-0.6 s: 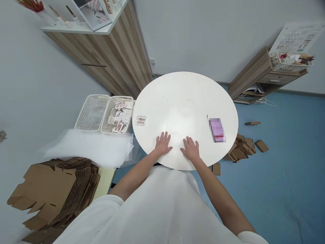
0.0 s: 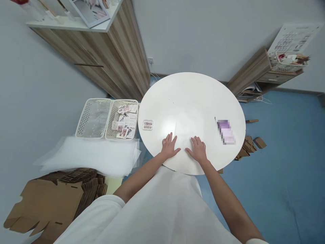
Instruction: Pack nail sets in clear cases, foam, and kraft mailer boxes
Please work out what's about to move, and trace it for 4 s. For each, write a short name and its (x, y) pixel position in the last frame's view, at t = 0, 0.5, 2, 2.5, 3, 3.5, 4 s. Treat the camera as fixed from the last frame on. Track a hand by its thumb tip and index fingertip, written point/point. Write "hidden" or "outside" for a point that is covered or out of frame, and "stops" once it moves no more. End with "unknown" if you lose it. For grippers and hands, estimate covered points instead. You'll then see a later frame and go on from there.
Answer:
nail set in clear case: (148, 125) (148, 125) (189, 144) stops
left hand: (179, 148)/(175, 137) (145, 132)/(140, 126) (183, 148)/(184, 143) (183, 153)/(183, 148) (180, 160)/(180, 156) (178, 150)/(178, 149) (178, 148)/(184, 146)
right hand: (186, 148)/(190, 139) (155, 134)/(157, 126) (195, 149)/(192, 145) (194, 155)/(192, 151) (194, 157)/(192, 158) (199, 152)/(198, 154) (197, 149)/(194, 147)

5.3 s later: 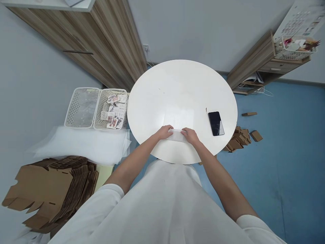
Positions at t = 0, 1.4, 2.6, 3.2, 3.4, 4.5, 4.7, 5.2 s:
left hand: (173, 133)/(173, 130) (169, 130)/(169, 128) (180, 146)/(182, 136) (176, 144)/(178, 135) (170, 139)/(162, 131) (177, 141)/(178, 137) (175, 145)/(178, 138) (171, 145)/(175, 135)
right hand: (182, 132)/(182, 132) (184, 130)/(184, 127) (183, 134)/(184, 133) (183, 136)/(186, 132) (182, 136)/(185, 132) (180, 139)/(180, 134) (179, 144)/(176, 136) (181, 142)/(176, 139)

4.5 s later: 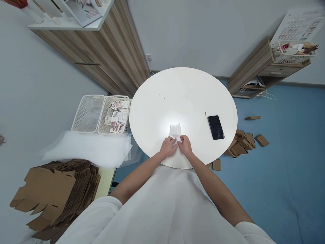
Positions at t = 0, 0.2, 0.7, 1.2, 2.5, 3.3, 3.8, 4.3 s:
white foam wrap sheet: (175, 134) (175, 134) (175, 135) (176, 138) (141, 121) (137, 119) stops
left hand: (176, 145)/(177, 141) (175, 149)/(178, 142) (171, 148)/(175, 138) (172, 142)/(173, 140) (138, 129)/(136, 123) (151, 132)/(147, 124) (174, 145)/(174, 140) (168, 147)/(168, 142)
right hand: (180, 143)/(180, 138) (179, 148)/(176, 140) (180, 146)/(176, 143) (181, 140)/(179, 136) (145, 129)/(145, 122) (155, 131)/(157, 122) (205, 134)/(213, 129) (189, 133)/(191, 126)

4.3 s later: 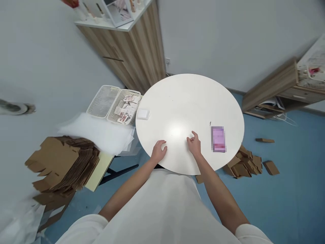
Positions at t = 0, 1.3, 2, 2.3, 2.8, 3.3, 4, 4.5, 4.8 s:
kraft mailer box: (53, 161) (53, 161) (43, 160) (46, 161) (49, 158) (61, 143) (154, 129) (176, 135) (178, 138)
left hand: (166, 147)/(166, 143) (71, 169)/(71, 166) (53, 171)/(61, 169) (57, 172)/(63, 170) (51, 178)/(15, 188) (46, 173)/(19, 175) (140, 143)/(135, 134) (161, 142)/(158, 135) (158, 142)/(156, 135)
right hand: (189, 139)/(192, 133) (80, 158)/(75, 152) (67, 160)/(70, 152) (58, 155)/(62, 145) (67, 147)/(69, 140) (85, 141)/(89, 131) (173, 147)/(175, 140) (190, 152)/(194, 147) (194, 150)/(195, 148)

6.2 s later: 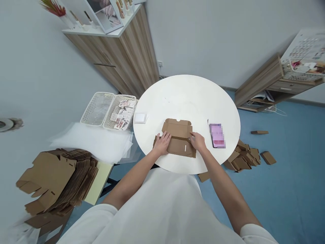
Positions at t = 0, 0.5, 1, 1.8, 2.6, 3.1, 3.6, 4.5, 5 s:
left hand: (168, 153)/(173, 136) (166, 151)/(160, 135) (158, 147)/(156, 140) (159, 146)/(158, 142) (166, 156)/(164, 136) (167, 157)/(164, 136) (170, 158)/(167, 137) (171, 159)/(167, 138) (167, 149)/(164, 142)
right hand: (191, 138)/(190, 132) (181, 153)/(181, 138) (180, 153)/(180, 138) (177, 158)/(177, 140) (180, 155)/(184, 139) (185, 151)/(189, 143) (183, 150)/(186, 143) (187, 148)/(188, 144) (188, 149)/(189, 147)

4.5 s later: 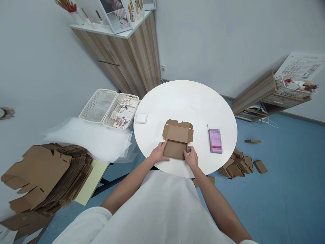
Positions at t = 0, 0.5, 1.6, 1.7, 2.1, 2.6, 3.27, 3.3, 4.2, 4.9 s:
white foam wrap sheet: (141, 118) (141, 118) (141, 118) (141, 118) (141, 118) (148, 126) (181, 141) (181, 141) (177, 142) (177, 142)
kraft mailer box: (177, 140) (178, 139) (183, 131) (183, 131) (183, 131) (183, 131) (183, 131) (183, 131) (183, 131) (177, 133)
left hand: (170, 160)/(167, 139) (167, 151)/(164, 144) (153, 136)/(149, 128) (146, 131)/(140, 123) (142, 124)/(135, 119) (142, 127)/(142, 125) (175, 144)/(176, 139) (176, 144)/(176, 139) (172, 135)/(170, 131) (161, 122)/(169, 126)
right hand: (186, 151)/(188, 147) (187, 152)/(188, 151) (172, 142)/(175, 138) (160, 137)/(162, 134) (146, 123)/(151, 120) (149, 129)/(152, 127) (184, 146)/(185, 142) (184, 146)/(185, 143) (196, 139)/(197, 137) (198, 134)/(191, 130)

